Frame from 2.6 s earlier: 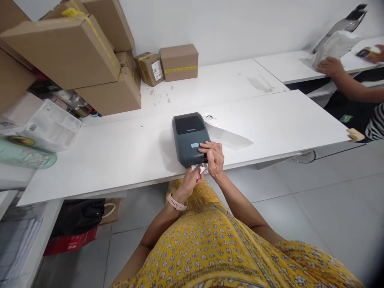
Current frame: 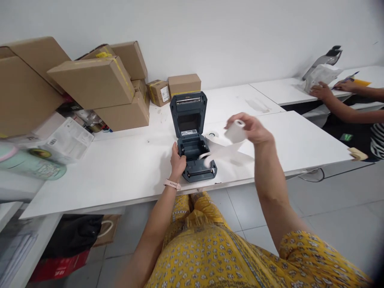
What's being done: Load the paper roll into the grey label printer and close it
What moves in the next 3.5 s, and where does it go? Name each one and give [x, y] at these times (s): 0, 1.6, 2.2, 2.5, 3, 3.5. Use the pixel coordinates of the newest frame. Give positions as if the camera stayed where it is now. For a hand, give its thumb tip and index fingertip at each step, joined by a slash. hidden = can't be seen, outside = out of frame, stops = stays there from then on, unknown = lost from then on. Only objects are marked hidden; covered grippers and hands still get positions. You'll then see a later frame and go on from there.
small white paper roll: [236, 130] [219, 145] stops
large white paper roll: [212, 138] [219, 123] [191, 152] [191, 151] [194, 153] [194, 153]
right hand: [235, 136]/[228, 124] [213, 129]/[211, 119] [189, 160]/[183, 148] [191, 164]/[186, 154] [193, 186]/[187, 170] [193, 189]/[187, 176]

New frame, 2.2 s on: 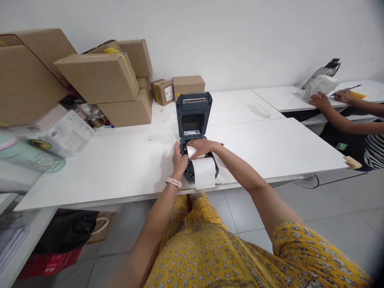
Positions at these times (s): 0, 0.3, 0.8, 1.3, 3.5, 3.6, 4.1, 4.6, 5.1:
grey label printer: [194, 137] [194, 137] [194, 137] [194, 137] [194, 137] [194, 137] [194, 137] [194, 137] [199, 148]
left hand: [186, 156]/[177, 141] [186, 156]/[178, 141] [188, 155]/[179, 141] [206, 166]/[210, 164] unknown
right hand: [191, 159]/[185, 147] [193, 163]/[188, 154] [194, 185]/[189, 169] [194, 188]/[189, 175] [216, 173]/[205, 165] [216, 172]/[205, 165] [200, 166]/[199, 162] [205, 171]/[204, 161] [220, 152]/[219, 135]

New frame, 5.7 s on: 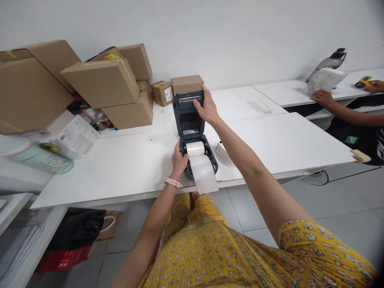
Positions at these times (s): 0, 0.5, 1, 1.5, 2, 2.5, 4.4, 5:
small white paper roll: [220, 145] [220, 145] [220, 145] [220, 145] [220, 145] [220, 145] [194, 153] [194, 154]
large white paper roll: [195, 148] [194, 149] [227, 128] [235, 139] [210, 133] stops
right hand: [194, 98]/[199, 83] [195, 155]/[186, 144] [227, 143]/[214, 117] [236, 144]/[233, 131] [211, 139]/[207, 126] [224, 154]/[218, 154] [193, 157]/[188, 153] [195, 165]/[193, 152]

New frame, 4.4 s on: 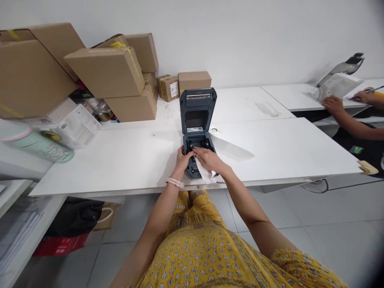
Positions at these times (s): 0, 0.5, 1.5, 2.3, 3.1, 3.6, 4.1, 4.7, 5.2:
grey label printer: [197, 134] [197, 134] [197, 134] [200, 152] [200, 152] [200, 152] [200, 152] [203, 145] [197, 134]
left hand: [193, 152]/[186, 145] [194, 152]/[187, 145] [204, 167]/[187, 152] [206, 178]/[185, 162] [214, 176]/[213, 188] [213, 180]/[212, 194] [184, 172]/[182, 167] [192, 157]/[182, 140] [193, 152]/[184, 139]
right hand: [196, 156]/[191, 151] [198, 165]/[197, 151] [213, 102]/[210, 90] [214, 167]/[206, 158] [219, 163]/[206, 160] [212, 162]/[204, 158] [202, 165]/[203, 160] [225, 152]/[226, 133] [202, 104]/[214, 83]

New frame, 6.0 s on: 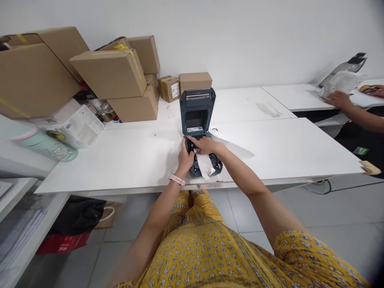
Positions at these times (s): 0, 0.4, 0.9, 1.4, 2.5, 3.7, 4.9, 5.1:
small white paper roll: [200, 151] [199, 149] [234, 137] [223, 142] hidden [218, 145] hidden hidden
large white paper roll: [215, 133] [215, 133] [215, 133] [215, 133] [221, 122] [199, 145] hidden hidden
left hand: [192, 152]/[185, 137] [190, 153]/[184, 137] [190, 153]/[186, 138] [190, 152]/[187, 139] [189, 153]/[185, 138] [189, 152]/[188, 138] [220, 200]/[221, 182] [209, 190]/[214, 188]
right hand: [200, 150]/[188, 137] [201, 152]/[192, 138] [232, 138]/[234, 132] [223, 146]/[222, 138] [217, 134]/[212, 120] [201, 169]/[195, 163] [219, 159]/[207, 153] [217, 164]/[207, 160]

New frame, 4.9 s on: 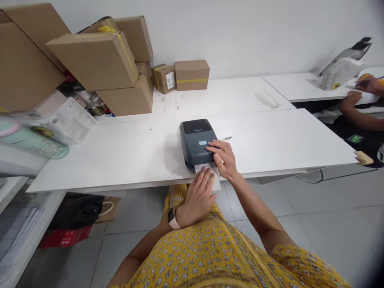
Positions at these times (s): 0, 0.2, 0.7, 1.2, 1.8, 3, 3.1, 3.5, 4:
left hand: [216, 193]/[217, 175] [206, 185]/[211, 182] [192, 157]/[183, 149] [194, 160]/[187, 149] [205, 182]/[204, 184] [206, 183]/[203, 187] [205, 184]/[204, 187] [205, 178]/[205, 182] [196, 174]/[195, 181]
right hand: [216, 153]/[203, 147] [214, 158]/[203, 154] [212, 151]/[215, 142] [212, 155]/[216, 145] [212, 154]/[202, 148] [212, 153]/[201, 151] [213, 153]/[201, 151] [212, 153]/[201, 151] [201, 154]/[199, 153]

